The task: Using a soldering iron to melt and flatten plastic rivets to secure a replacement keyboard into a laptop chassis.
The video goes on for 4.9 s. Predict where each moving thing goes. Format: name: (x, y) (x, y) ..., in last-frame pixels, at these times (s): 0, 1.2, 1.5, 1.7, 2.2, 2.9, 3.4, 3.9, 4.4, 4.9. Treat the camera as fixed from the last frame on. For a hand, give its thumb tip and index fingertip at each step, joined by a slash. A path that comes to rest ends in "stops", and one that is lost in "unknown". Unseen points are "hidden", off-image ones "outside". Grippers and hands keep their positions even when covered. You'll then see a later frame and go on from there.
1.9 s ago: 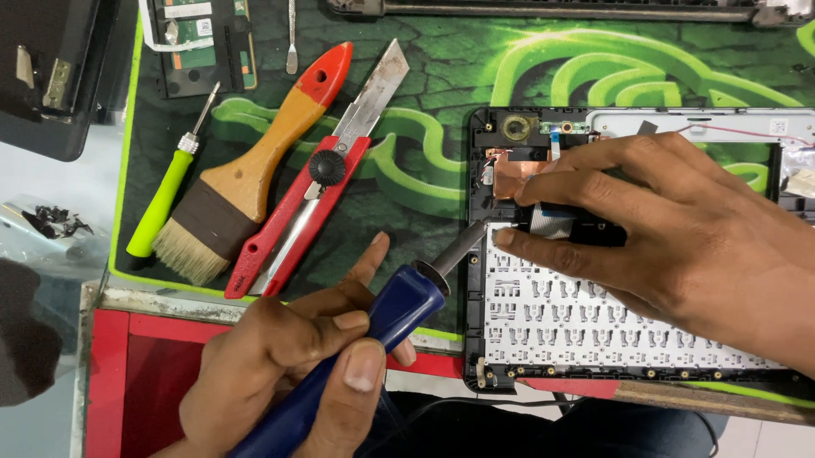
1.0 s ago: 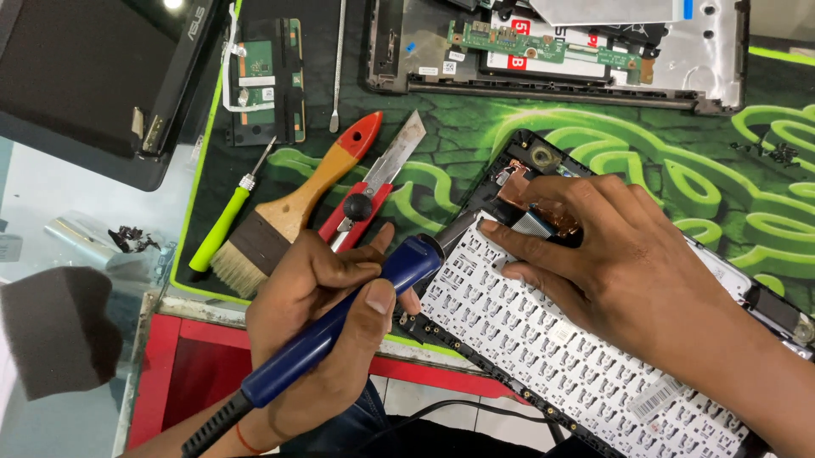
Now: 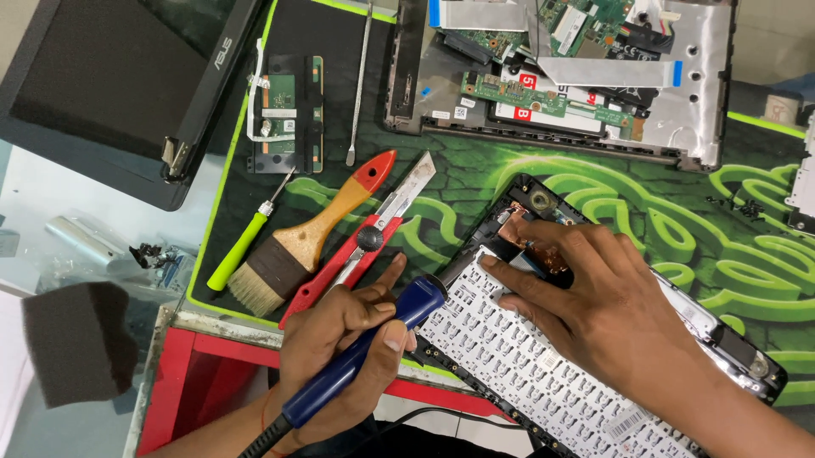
blue-handled soldering iron: (379, 336) (387, 332) (410, 341) (416, 343) (410, 333) (428, 345) (411, 333) (407, 333) (404, 331) (342, 332)
left hand: (395, 330)/(378, 339) (406, 326)/(383, 337) (436, 330)/(412, 331) (444, 329)/(409, 342) (438, 316)/(400, 334) (447, 332)/(414, 355) (441, 321)/(408, 337) (440, 314)/(400, 331) (440, 315)/(401, 332) (371, 312)/(328, 343)

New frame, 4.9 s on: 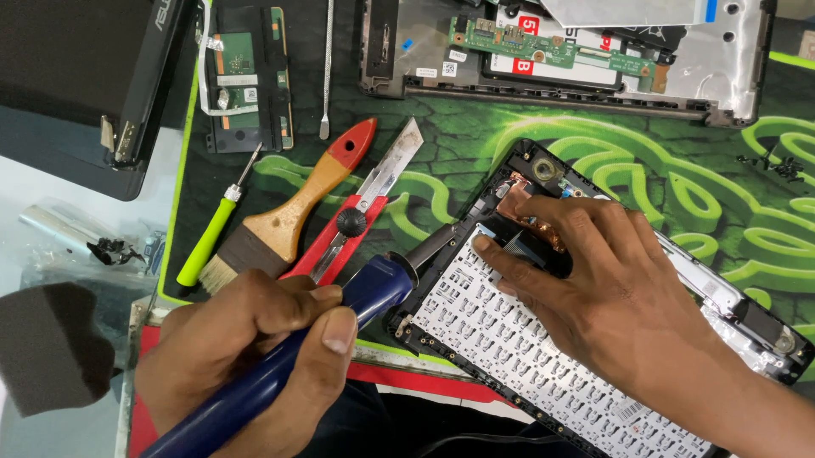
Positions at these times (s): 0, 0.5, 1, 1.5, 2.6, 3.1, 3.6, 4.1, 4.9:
blue-handled soldering iron: (318, 337) (349, 344) (356, 340) (372, 338) (375, 343) (353, 330) (305, 393) (346, 368) (393, 360)
left hand: (351, 313)/(303, 349) (385, 316)/(337, 359) (392, 315)/(351, 353) (405, 309)/(348, 351) (416, 315)/(365, 340) (397, 297)/(342, 333) (335, 373)/(324, 378) (372, 339)/(333, 380) (433, 313)/(395, 331)
right hand: (514, 287)/(483, 245) (517, 289)/(484, 242) (514, 289)/(485, 243) (512, 287)/(482, 243) (513, 285)/(483, 250) (552, 281)/(477, 258) (532, 284)/(475, 259) (516, 288)/(467, 270) (507, 295)/(465, 276)

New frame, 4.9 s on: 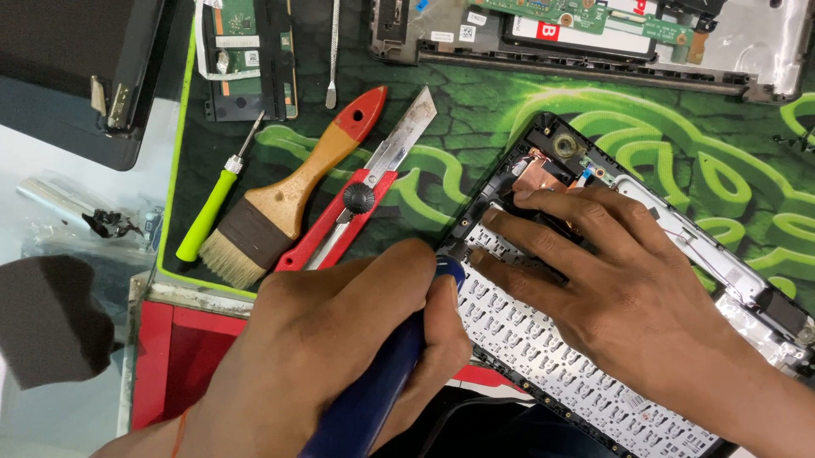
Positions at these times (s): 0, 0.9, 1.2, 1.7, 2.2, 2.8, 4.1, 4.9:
blue-handled soldering iron: (404, 341) (420, 360) (421, 369) (377, 326) (400, 377) (380, 375) (392, 370) (342, 352)
left hand: (447, 293)/(407, 311) (444, 327)/(425, 350) outside/(433, 413) (421, 286)/(373, 319) (439, 359)/(402, 371) (416, 357)/(406, 331) (412, 385)/(417, 358) (378, 342)/(344, 348)
right hand: (520, 278)/(478, 257) (545, 270)/(480, 261) (548, 271)/(482, 263) (543, 270)/(479, 261) (545, 273)/(482, 265) (546, 277)/(480, 263) (542, 276)/(480, 256) (539, 275)/(480, 256)

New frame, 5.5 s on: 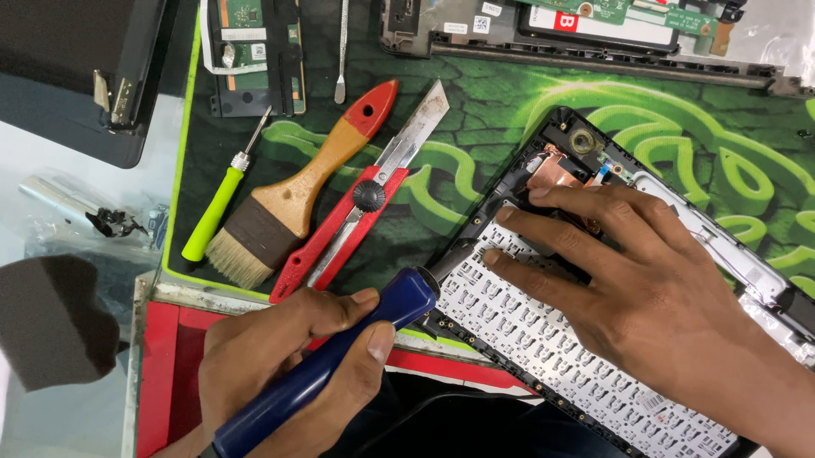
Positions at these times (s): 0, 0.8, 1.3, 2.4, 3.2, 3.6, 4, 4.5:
blue-handled soldering iron: (354, 341) (358, 359) (360, 353) hidden (309, 402) (418, 398) (525, 388) (559, 431)
left hand: (386, 337)/(361, 325) (396, 340)/(373, 337) (398, 335)/(370, 342) outside (342, 386)/(339, 362) (441, 408)/(425, 405) outside/(492, 438) (383, 220)/(346, 187)
right hand: (550, 274)/(492, 258) (553, 280)/(491, 258) (553, 277)/(490, 258) (554, 276)/(495, 256) (538, 274)/(492, 256) (528, 282)/(503, 266) (538, 386)/(485, 329) (575, 434)/(519, 427)

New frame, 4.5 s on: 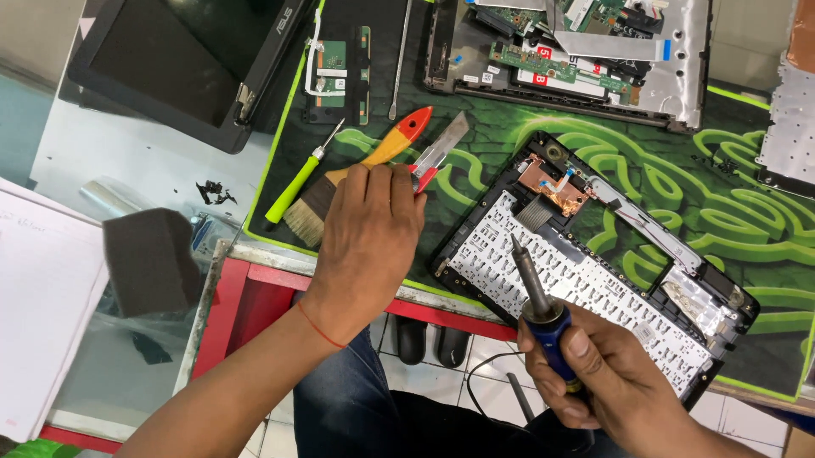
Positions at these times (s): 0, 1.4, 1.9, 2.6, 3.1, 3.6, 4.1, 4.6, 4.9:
blue-handled soldering iron: (553, 341) (526, 341) (525, 348) (535, 344) (535, 358) (523, 357) (520, 346) (522, 338) (523, 340)
red utility knife: (410, 182) (418, 239) (431, 252) (426, 252) (439, 263) (442, 269) (436, 268) (441, 271) (429, 251)
left hand: (426, 191)/(402, 167) (439, 268)/(415, 267) (447, 276)/(421, 276) (446, 278)/(418, 278) (450, 284)/(427, 279) (447, 283)/(427, 277) (446, 284)/(421, 281) (452, 277)/(423, 275) (441, 267)/(412, 263)
right hand: (564, 331)/(522, 352) (522, 339)/(503, 346) (525, 344)/(500, 355) (513, 349)/(527, 335) (530, 361)/(509, 369) (536, 347)/(489, 359) (527, 346)/(504, 349) (521, 337)/(508, 347) (520, 344)/(500, 339)

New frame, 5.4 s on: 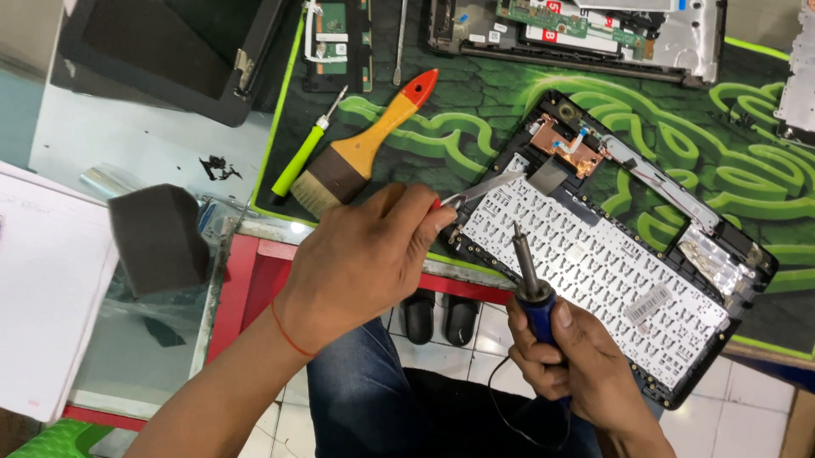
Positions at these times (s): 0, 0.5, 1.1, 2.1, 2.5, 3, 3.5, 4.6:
red utility knife: (433, 207) (441, 217) (448, 229) (455, 232) (457, 242) (457, 234) (451, 226) (459, 234)
left hand: (457, 238)/(429, 237) (460, 242)/(432, 240) (456, 236)/(425, 232) (461, 241)/(434, 241) (465, 248)/(440, 246) (467, 248)/(443, 244) (462, 241)/(437, 240) (465, 239)/(437, 239)
right hand: (554, 306)/(512, 332) (560, 304)/(541, 349) (554, 310)/(552, 349) (521, 315)/(535, 313) (509, 318)/(545, 313) (510, 314)/(550, 303) (513, 315)/(545, 299) (502, 314)/(540, 310)

